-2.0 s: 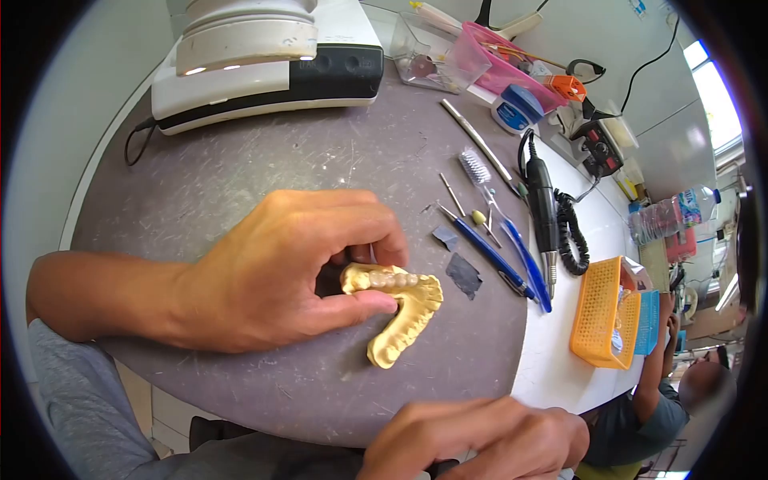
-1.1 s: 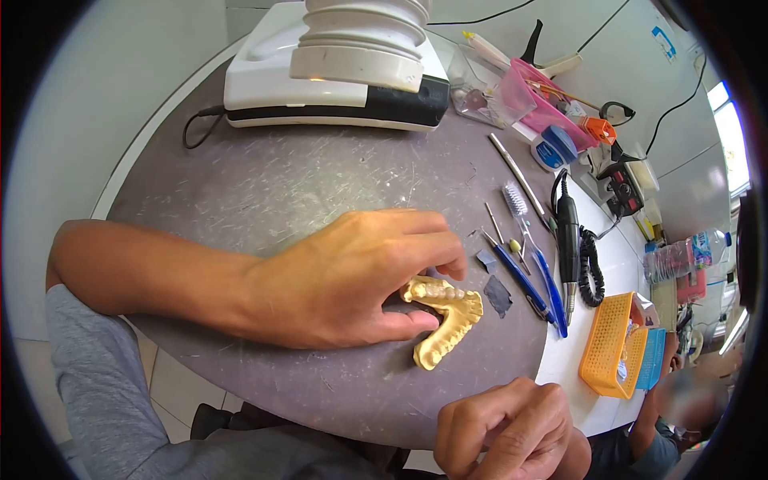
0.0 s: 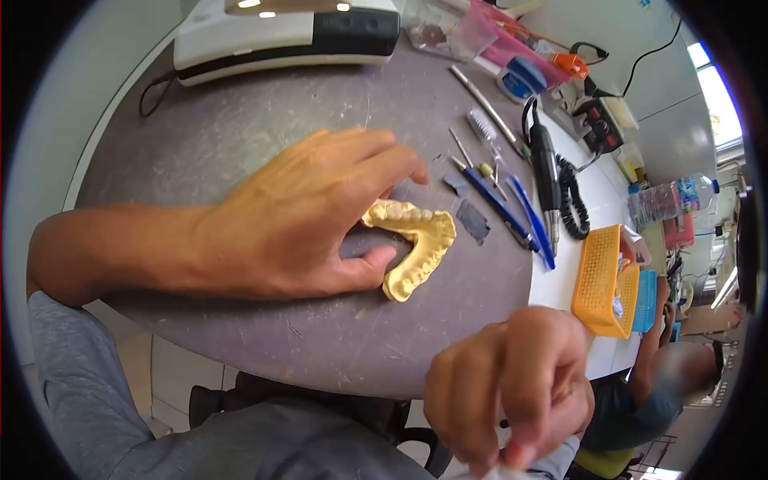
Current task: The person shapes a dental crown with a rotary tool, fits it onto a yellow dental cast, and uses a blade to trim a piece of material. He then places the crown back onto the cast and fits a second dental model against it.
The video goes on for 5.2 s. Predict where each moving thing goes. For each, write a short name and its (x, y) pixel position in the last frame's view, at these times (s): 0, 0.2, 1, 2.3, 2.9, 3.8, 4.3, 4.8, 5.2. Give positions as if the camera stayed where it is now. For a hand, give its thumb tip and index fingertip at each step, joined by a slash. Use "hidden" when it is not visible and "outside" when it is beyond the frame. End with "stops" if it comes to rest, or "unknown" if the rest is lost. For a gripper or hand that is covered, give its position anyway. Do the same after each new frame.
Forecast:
yellow dental cast: (422, 242) (422, 242) (449, 219) (441, 211) (441, 211) (439, 202) (441, 206) (443, 210) (445, 214)
tooth-colored dental crown bridge: (403, 212) (403, 212) (433, 229) (454, 214) (455, 217) (466, 215) (464, 217) (461, 219) (457, 222)
left hand: (377, 249)/(424, 189) (372, 234)/(425, 179) (421, 213)/(447, 178) (430, 259)/(456, 165) (428, 258)/(454, 165) (428, 249)/(454, 155) unknown
right hand: (511, 479)/(526, 429) (493, 250)/(501, 251) (474, 202)/(487, 184) (446, 235)/(443, 217) (442, 241)/(444, 221) (466, 225)/(464, 205) (459, 233)/(462, 210) (454, 235)/(459, 216) (449, 241)/(454, 220)

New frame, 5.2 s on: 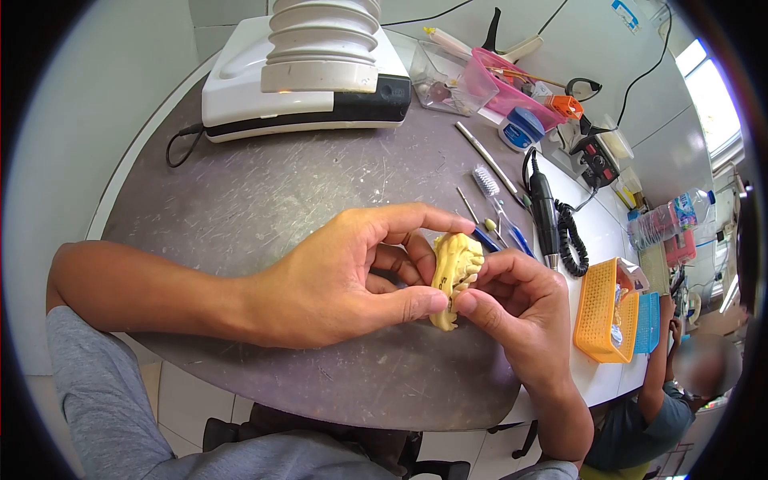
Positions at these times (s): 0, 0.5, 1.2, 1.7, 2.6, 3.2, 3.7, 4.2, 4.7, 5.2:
left hand: (440, 311)/(463, 230) (440, 312)/(464, 231) (442, 314)/(465, 229) (443, 310)/(464, 228) (447, 317)/(465, 239) (446, 320)/(465, 237) (438, 328)/(465, 238) (436, 330)/(468, 235) (433, 330)/(482, 236) (435, 330)/(479, 233)
right hand: (458, 296)/(462, 277) (455, 299)/(459, 275) (461, 291)/(462, 284) (464, 292)/(462, 279) (467, 291)/(458, 291) (457, 305)/(461, 291) (458, 305)/(459, 291) (462, 304)/(458, 288) (451, 321)/(454, 291) (453, 321)/(454, 291)

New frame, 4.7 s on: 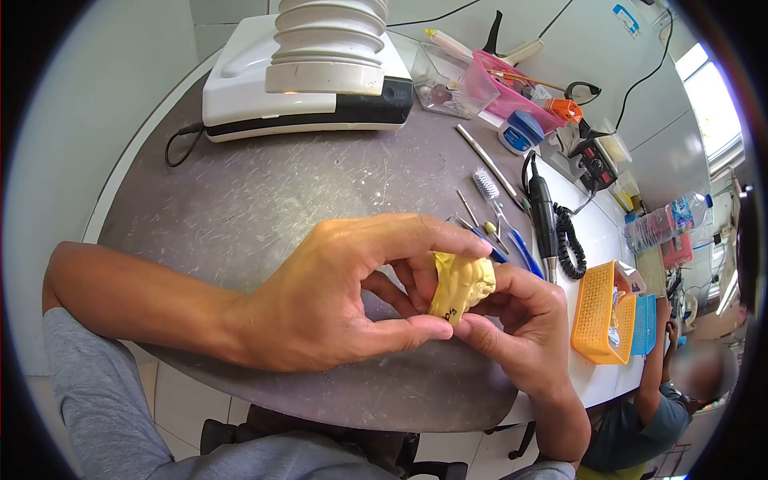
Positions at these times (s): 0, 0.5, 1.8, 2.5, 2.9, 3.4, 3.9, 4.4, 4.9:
tooth-colored dental crown bridge: hidden hidden hidden hidden hidden (475, 295) (473, 298) (466, 299) (446, 294)
left hand: (435, 333)/(484, 240) (437, 333)/(481, 238) (438, 333)/(475, 237) (440, 330)/(480, 230) (438, 332)/(488, 234) (434, 329)/(479, 228) (432, 328)/(480, 232) (432, 323)/(479, 232) (431, 302)/(472, 219)
right hand: (452, 324)/(456, 294) (454, 324)/(455, 294) (455, 321)/(457, 294) (459, 318)/(461, 290) (458, 322)/(464, 289) (467, 312)/(465, 286) (462, 311)/(461, 291) (464, 306)/(474, 282) (472, 302)/(484, 279)

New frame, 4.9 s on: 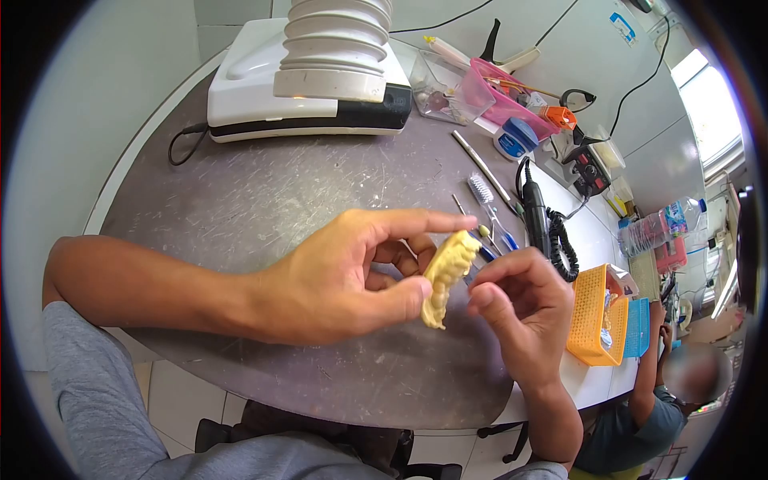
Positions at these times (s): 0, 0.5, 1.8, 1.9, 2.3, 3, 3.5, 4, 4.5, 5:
yellow dental cast: (448, 274) (455, 252) (456, 267) (459, 279) (456, 302) (453, 304) (454, 304) (457, 252) (442, 240) (446, 255)
tooth-colored dental crown bridge: (442, 292) (438, 271) (430, 269) (430, 276) (429, 279) (428, 281) (435, 281) (441, 258) (434, 253) (447, 268)
left hand: (427, 299)/(466, 221) (435, 264)/(460, 216) (440, 254)/(456, 252) (438, 261)/(454, 256) (445, 253)/(457, 277) (438, 265)/(454, 281) (432, 274)/(451, 281) (432, 264)/(455, 235) (438, 269)/(465, 202) (442, 285)/(467, 208)
right hand: (467, 300)/(478, 279) (428, 316)/(482, 224) (447, 306)/(490, 250) (465, 299)/(484, 251) (444, 314)/(484, 286) (442, 318)/(486, 298) (442, 317)/(490, 295) (469, 276)/(488, 238) (506, 257)/(511, 241) (490, 267)/(499, 249)

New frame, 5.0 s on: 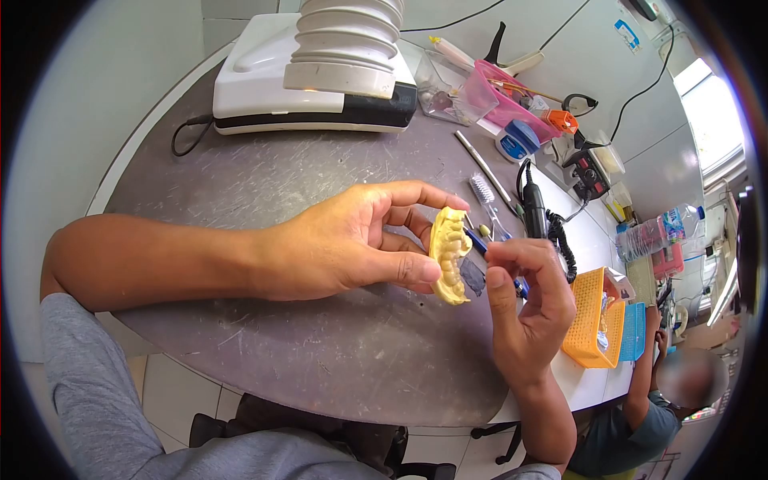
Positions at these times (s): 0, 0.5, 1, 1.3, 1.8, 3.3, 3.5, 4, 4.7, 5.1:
yellow dental cast: (449, 252) (452, 262) (450, 264) (450, 262) hidden (449, 262) (449, 261) (448, 262) (451, 263) (427, 269)
tooth-colored dental crown bridge: (450, 265) (461, 270) (459, 274) (462, 272) (466, 274) (458, 272) (459, 271) (456, 272) (437, 280) (427, 284)
left hand: (445, 281)/(470, 207) (442, 305)/(465, 229) stops
right hand: (492, 266)/(500, 247) (451, 290)/(453, 273) (446, 289)/(452, 276) (455, 286)/(458, 271) (463, 279)/(462, 267) (455, 287)/(454, 266) (466, 276)/(461, 262) (456, 286)/(452, 281) (450, 290)/(457, 280) (441, 305)/(456, 274)

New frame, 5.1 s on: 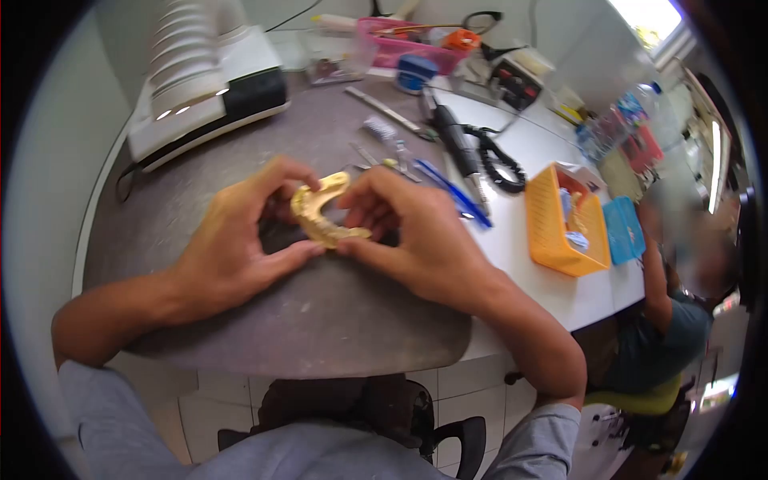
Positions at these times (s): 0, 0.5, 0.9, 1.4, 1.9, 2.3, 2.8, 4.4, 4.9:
yellow dental cast: (319, 214) (347, 222) (342, 229) (370, 187) (409, 127) (401, 139) (313, 171) (298, 212) (286, 203)
tooth-colored dental crown bridge: (324, 228) (360, 234) (359, 247) (381, 192) (418, 131) hidden hidden (287, 224) (276, 213)
printed paper slip: (581, 178) (581, 178) (581, 178) (581, 178) (581, 178) (581, 178) (581, 178) (567, 169) (557, 159)
left hand: (305, 245)/(305, 184) (317, 248)/(323, 215) (312, 244)/(314, 230) (313, 233)/(324, 170) (381, 151)/(375, 125) (364, 151)/(366, 132) (360, 173)/(352, 151) (331, 255)/(342, 204) unknown
right hand: (347, 244)/(352, 210) (351, 252)/(353, 212) (351, 253)/(359, 223) (371, 212)/(374, 185) (427, 143)/(426, 129) (417, 156)/(420, 143) (381, 231)/(379, 198) (598, 165)/(597, 158) unknown

